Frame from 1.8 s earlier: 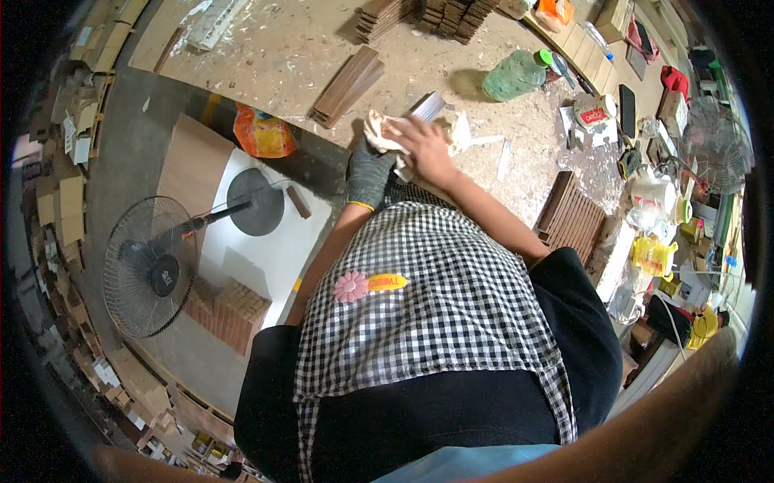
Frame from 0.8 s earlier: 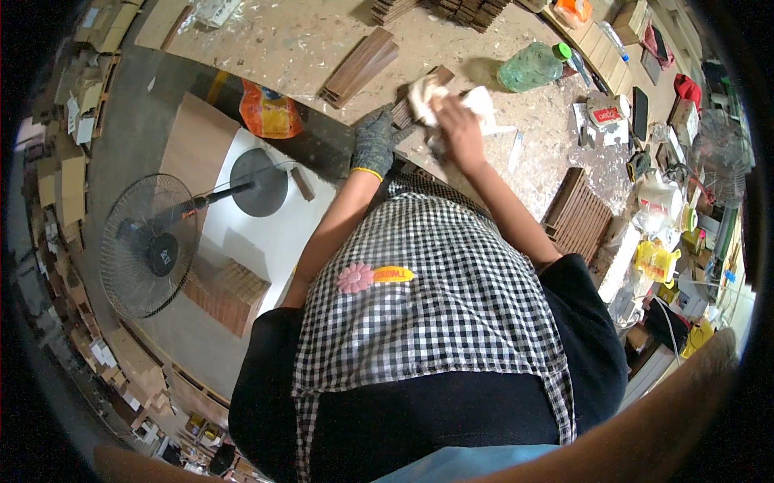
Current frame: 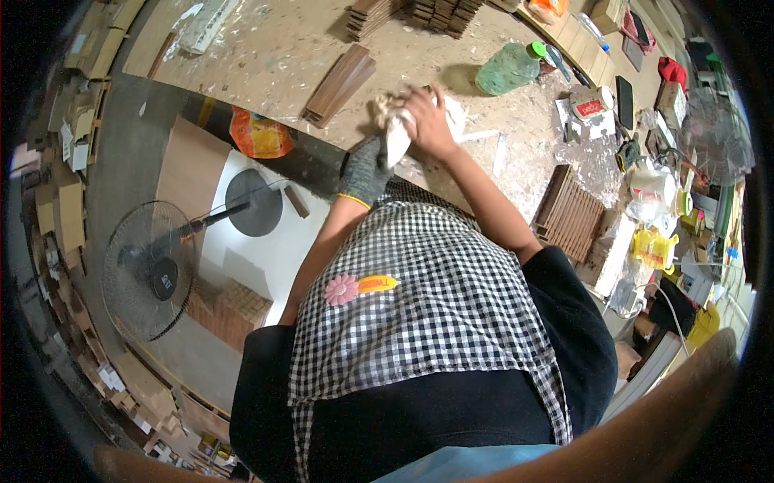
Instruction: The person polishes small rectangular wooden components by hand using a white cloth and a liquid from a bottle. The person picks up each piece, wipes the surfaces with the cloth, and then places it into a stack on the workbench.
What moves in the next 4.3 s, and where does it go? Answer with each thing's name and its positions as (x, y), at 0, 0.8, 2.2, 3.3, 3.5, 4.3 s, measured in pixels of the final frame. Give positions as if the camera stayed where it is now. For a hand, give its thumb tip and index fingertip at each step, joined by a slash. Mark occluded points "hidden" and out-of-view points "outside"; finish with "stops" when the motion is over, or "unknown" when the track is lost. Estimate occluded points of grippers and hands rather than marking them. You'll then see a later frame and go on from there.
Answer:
bundle of brown wooden slats: (405, 118) (379, 113) (376, 118) (374, 117) (369, 118) (366, 120)
stained white cloth: (417, 121) (443, 93) stops
small sanding block: (565, 118) (563, 120) (391, 112) (414, 93) (403, 83) (400, 90)
left hand: (385, 141)/(389, 136) (362, 135)/(360, 126) (351, 135)/(353, 129) (362, 142)/(355, 129) (359, 144)/(352, 131) (354, 147)/(346, 133)
right hand: (405, 115)/(402, 103) (561, 125)/(571, 119) (402, 127)/(400, 104) (422, 99)/(424, 84) (421, 89)/(411, 74) (421, 96)/(405, 76)

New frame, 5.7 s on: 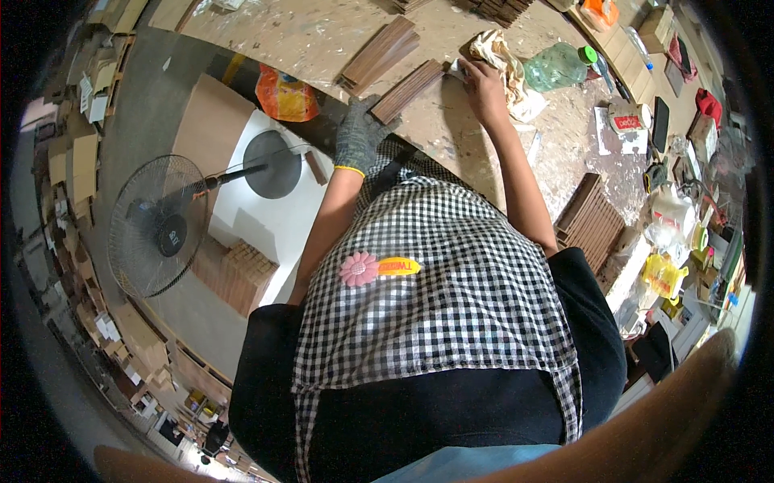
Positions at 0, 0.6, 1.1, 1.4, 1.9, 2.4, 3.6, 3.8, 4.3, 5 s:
bundle of brown wooden slats: (406, 92) (424, 95) (424, 95) (418, 95) (426, 94) (429, 93) (427, 91) (421, 95) (440, 89) (400, 96)
small sanding block: (456, 69) (481, 78) (453, 84) (435, 78) (480, 68) (482, 68) (485, 65) (436, 76) (396, 91) (478, 68)
left hand: (361, 99)/(379, 98) (393, 120)/(387, 96) (390, 103)/(389, 90) (398, 108)/(386, 87) (400, 112)/(387, 90) (401, 111)/(389, 94) (399, 109)/(387, 91) (398, 113)/(384, 89) (408, 109)/(390, 80) (367, 120)/(366, 107)
right hand: (470, 81)/(462, 59) (487, 83)/(486, 70) (459, 99)/(462, 79) (453, 93)/(436, 69) (490, 78)/(478, 60) (489, 78)/(477, 61) (493, 82)/(482, 58) (457, 87)/(440, 66) (424, 100)/(401, 84) (481, 79)/(483, 62)

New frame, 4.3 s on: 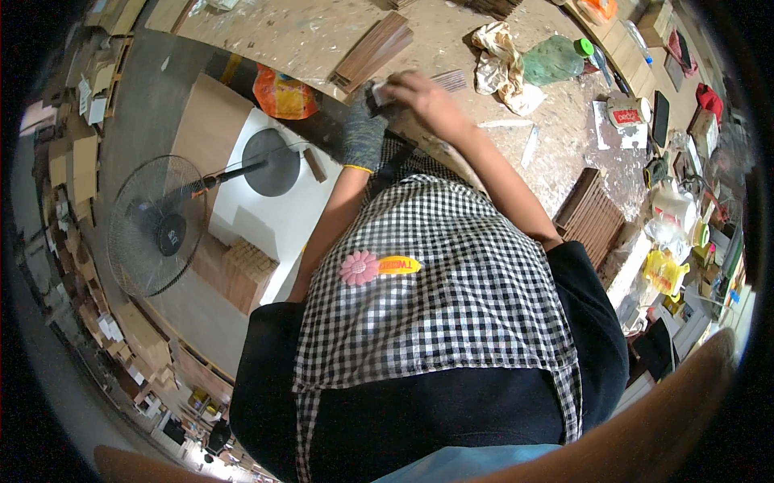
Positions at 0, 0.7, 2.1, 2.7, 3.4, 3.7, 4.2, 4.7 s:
bundle of brown wooden slats: (427, 88) (388, 99) (413, 83) (419, 86) stops
stained white cloth: (504, 69) (504, 69) (505, 50) (397, 88) (405, 103) (479, 66) (564, 56) (600, 56)
small sanding block: (380, 95) (462, 65) (590, 118) stops
left hand: (396, 111)/(376, 83) (357, 125)/(355, 112) (399, 108)/(390, 101) (386, 123)/(374, 103) (396, 122)/(392, 110) (400, 115)/(399, 106) (388, 115)/(393, 105) (388, 113)/(390, 106)
right hand: (411, 101)/(387, 86) (468, 75)/(468, 58) (486, 75)/(483, 59) (406, 102)/(395, 81) (420, 114)/(407, 102) (475, 77)/(472, 59) (580, 46)/(587, 31) (605, 49)/(610, 35)

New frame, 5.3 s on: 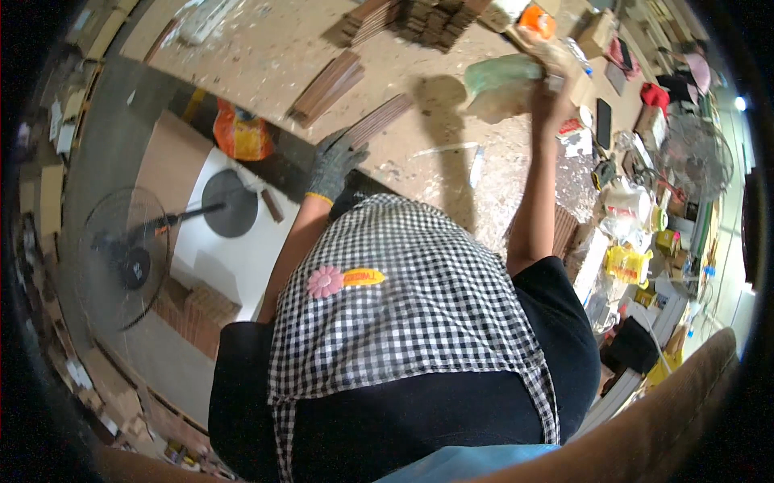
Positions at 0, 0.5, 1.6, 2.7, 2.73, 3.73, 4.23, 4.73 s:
stained white cloth: (526, 78) (503, 116) (426, 106) (417, 107) (425, 103) (447, 93) (416, 98) (438, 83)
green plastic bottle: (502, 76) (478, 88) (501, 87) stops
left hand: (348, 138)/(354, 131) (338, 135)/(346, 132) (367, 130)/(368, 125) (361, 124)/(366, 121) (362, 122)/(366, 120) (372, 143)/(368, 128) (355, 125)/(359, 119) (367, 134)/(356, 123)
right hand: (544, 80)/(554, 70) (530, 97)/(530, 92) (409, 131)/(403, 107) (401, 127)/(393, 106) (403, 123)/(394, 102) (464, 97)/(459, 87) (400, 123)/(389, 98) (434, 99)/(427, 77)

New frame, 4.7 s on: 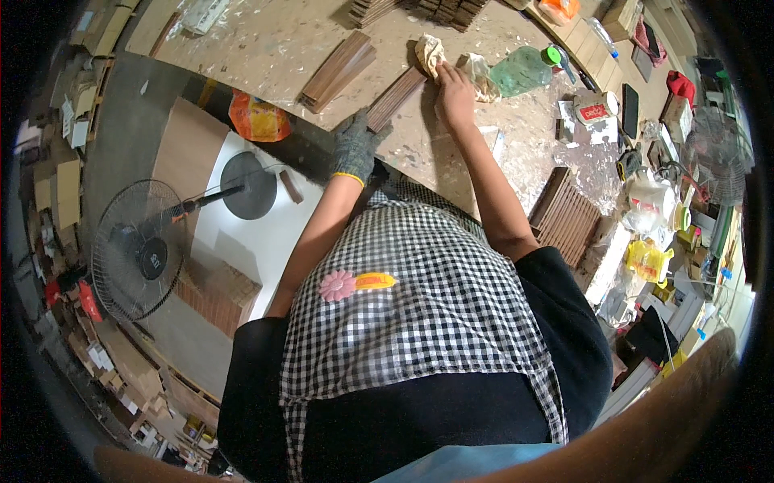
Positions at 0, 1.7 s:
bundle of brown wooden slats: (395, 99) (388, 142)
stained white cloth: (453, 69) (436, 108)
left hand: (379, 126)/(366, 114) (351, 164)/(369, 136)
right hand: (449, 86)/(441, 63) (400, 118)/(413, 119)

